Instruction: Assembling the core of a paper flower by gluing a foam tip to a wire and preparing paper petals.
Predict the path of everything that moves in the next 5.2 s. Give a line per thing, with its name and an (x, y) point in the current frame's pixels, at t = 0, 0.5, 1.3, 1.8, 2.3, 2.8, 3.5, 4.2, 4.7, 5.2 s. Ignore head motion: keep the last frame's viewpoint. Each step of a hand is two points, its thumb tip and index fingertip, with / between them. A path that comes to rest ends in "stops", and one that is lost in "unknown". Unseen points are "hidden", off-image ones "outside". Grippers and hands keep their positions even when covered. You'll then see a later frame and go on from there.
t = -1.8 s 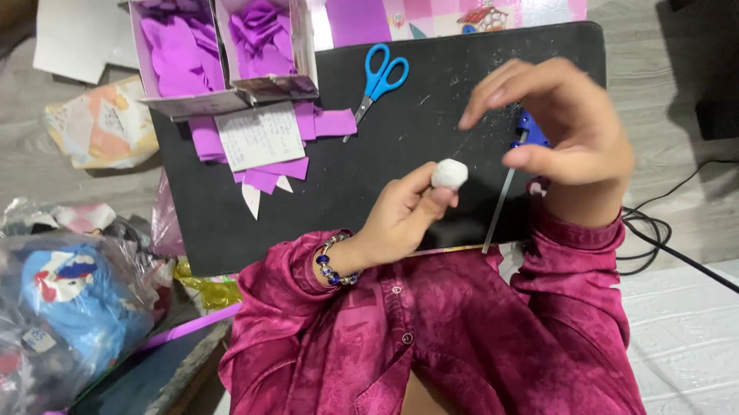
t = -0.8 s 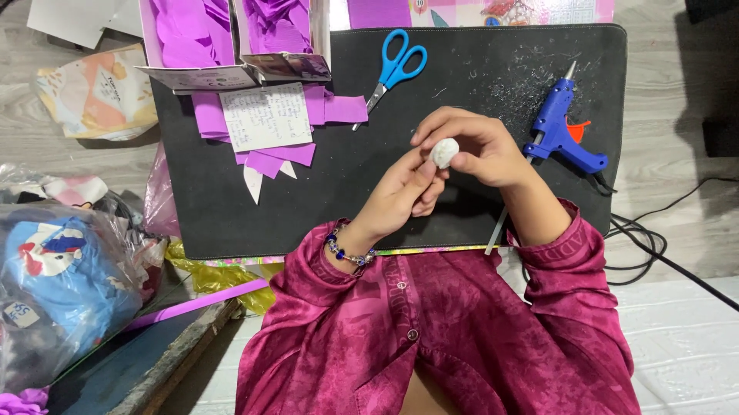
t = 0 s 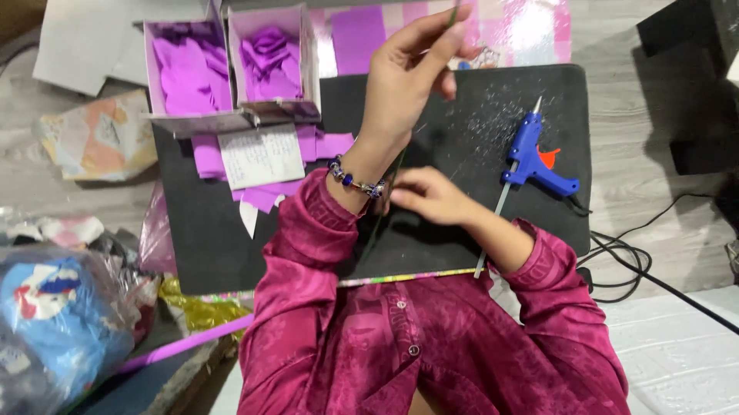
green wire stem with white foam tip: (417, 120) (388, 73) (627, 67) (636, 75) (642, 75) (659, 86) (652, 81) (673, 89) (674, 89) (678, 83)
left hand: (453, 40)/(463, 11) (414, 1)/outside (444, 33)/outside (441, 32)/outside (445, 29)/outside (441, 36)/(453, 4) (445, 37)/(456, 4) (445, 38)/(455, 10) (449, 42)/(466, 43) (449, 86)/(449, 67)
right hand: (393, 197)/(384, 198) (380, 211)/(374, 214) (599, 72)/(593, 59) (622, 81)/(612, 60) (624, 84)/(609, 70) (648, 89)/(640, 76) (645, 80)/(634, 78) (657, 90)/(641, 85) (664, 90)/(652, 77) (663, 87)/(651, 74)

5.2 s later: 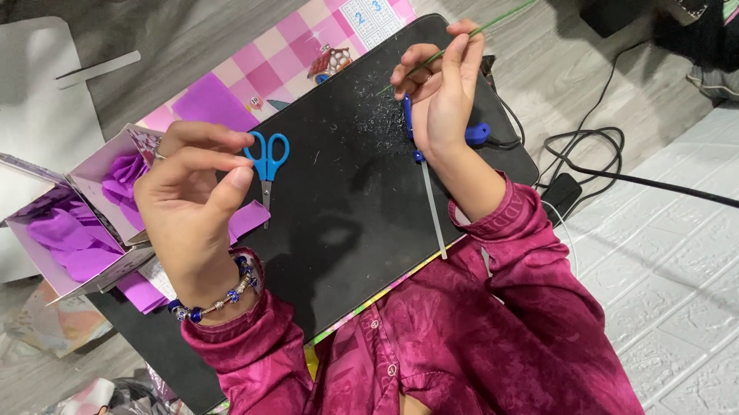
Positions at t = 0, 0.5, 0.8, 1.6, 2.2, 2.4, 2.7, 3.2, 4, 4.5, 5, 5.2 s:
green wire stem with white foam tip: (478, 29) (346, 85) (253, 130) (255, 256) (342, 222) (338, 235) (330, 238) (335, 234) (342, 250) (314, 228) (315, 234) (313, 234)
left hand: (252, 174)/(237, 163) (169, 144)/(183, 102) (170, 163)/(179, 113) (248, 311)/(293, 306) (338, 251)/(353, 256) (344, 247)/(357, 254) (344, 240)/(348, 226) (345, 238)/(353, 237) (348, 242)/(354, 236) (320, 228)/(326, 225) (314, 225)/(319, 214) (313, 227)/(315, 211)
right hand: (467, 40)/(452, 33) (331, 182)/(331, 182) (309, 271)/(314, 272) (318, 155)/(254, 125) (311, 118)/(293, 189) (303, 121)/(340, 177) (292, 138)/(334, 180) (301, 149)/(326, 205) (301, 211)/(283, 255) (306, 238)/(278, 211) (313, 229)/(293, 218) (312, 224)/(292, 218)

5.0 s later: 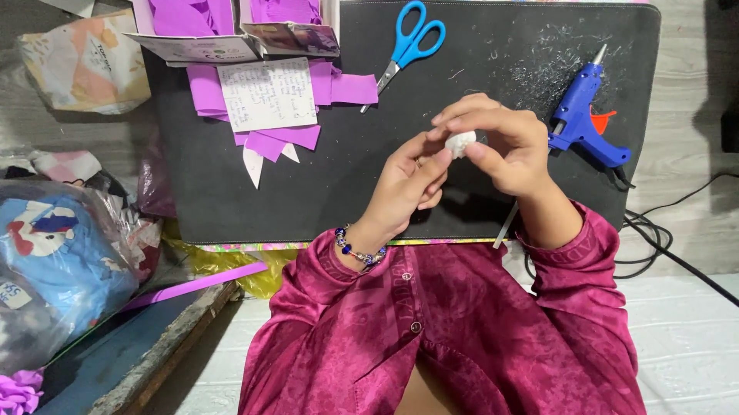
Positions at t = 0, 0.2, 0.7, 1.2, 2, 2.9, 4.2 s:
green wire stem with white foam tip: (447, 158) (445, 158) (444, 160) (444, 157) (451, 169) (450, 170) (462, 163)
left hand: (442, 149)/(454, 141) (444, 149)/(454, 136) (445, 155)/(448, 143) (443, 158)/(441, 140) (449, 164)/(446, 151) (442, 155)/(455, 159) (451, 149)/(466, 153)
right hand: (468, 153)/(446, 127) (468, 147)/(444, 127) (469, 155)/(438, 136) (453, 153)/(434, 124) (462, 158)/(441, 130) (461, 171)/(445, 146) (479, 161)/(446, 146)

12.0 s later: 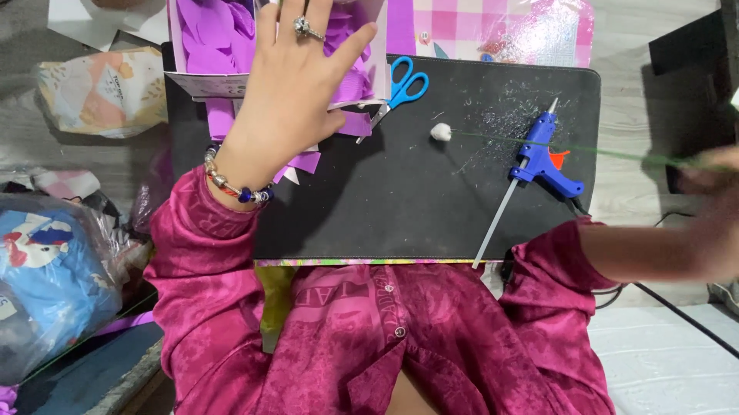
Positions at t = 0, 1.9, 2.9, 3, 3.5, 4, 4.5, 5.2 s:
green wire stem with white foam tip: (589, 150) hidden (460, 15) (436, 59) (244, 148) (224, 218) (266, 243) (343, 250)
handwritten note card: hidden (271, 135) (271, 135) (271, 135) (271, 135) (271, 135) (271, 135) (204, 158)
bunch of purple paper strips: (223, 120) (223, 120) (223, 120) (223, 120) (223, 120) (223, 120) (316, 133) (326, 122)
open carton of large purple petals: (216, 44) (199, 39) (207, 45) (207, 45) (207, 45) (207, 45) (207, 45) hidden
open carton of small purple petals: (346, 58) (314, 33) (305, 39) (305, 39) (305, 39) (305, 39) (305, 39) hidden
left hand: (326, 98)/(369, 21) (300, 68)/outside (423, 21)/(455, 0) (417, 6)/(445, 14) (266, 68)/(271, 79) (197, 184)/(215, 190) (262, 188)/(269, 174) (295, 161)/(292, 116)

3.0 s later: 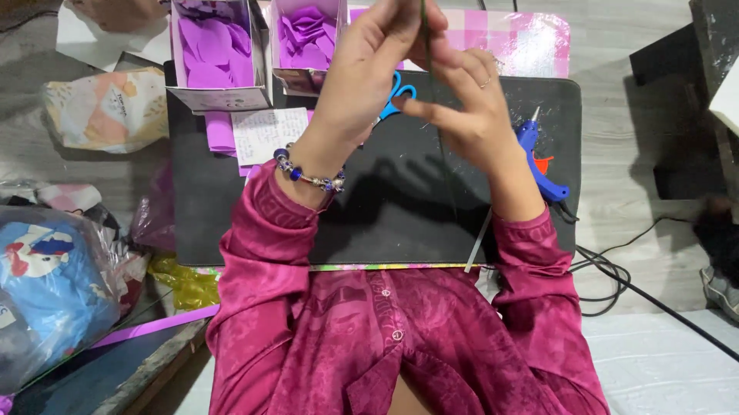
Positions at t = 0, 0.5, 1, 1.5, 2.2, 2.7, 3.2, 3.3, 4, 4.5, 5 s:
green wire stem with white foam tip: (428, 63) (251, 148) (230, 220) (270, 245) (345, 251) (346, 239) (342, 221) (342, 220) (346, 222) (348, 229) (348, 229)
handwritten note card: (268, 135) (268, 135) (268, 135) (268, 135) (213, 157) (161, 129) (125, 139) (113, 144) hidden hidden hidden
bunch of purple paper strips: (222, 133) (222, 133) (222, 133) (309, 142) (328, 129) (259, 142) (263, 136) (263, 136) (263, 136) (253, 157) (199, 209)
left hand: (410, 16)/(436, 23) (271, 74)/(275, 85) (205, 187)/(221, 193) (266, 193)/(273, 179) (298, 167)/(295, 124) (242, 133)/(237, 111) (191, 141)/(181, 122) (167, 153)/(141, 131) (217, 136)/(196, 127) (217, 151)/(211, 146) (176, 201)/(150, 201)
right hand: (409, 106)/(403, 97) (424, 122)/(408, 101) (353, 128)/(359, 118) (368, 132)/(364, 121) (362, 195)/(354, 182) (375, 220)/(368, 214) (371, 193)/(368, 184) (370, 194)/(368, 185) (378, 195)/(376, 187) (404, 198)/(387, 176) (342, 134)/(336, 123)

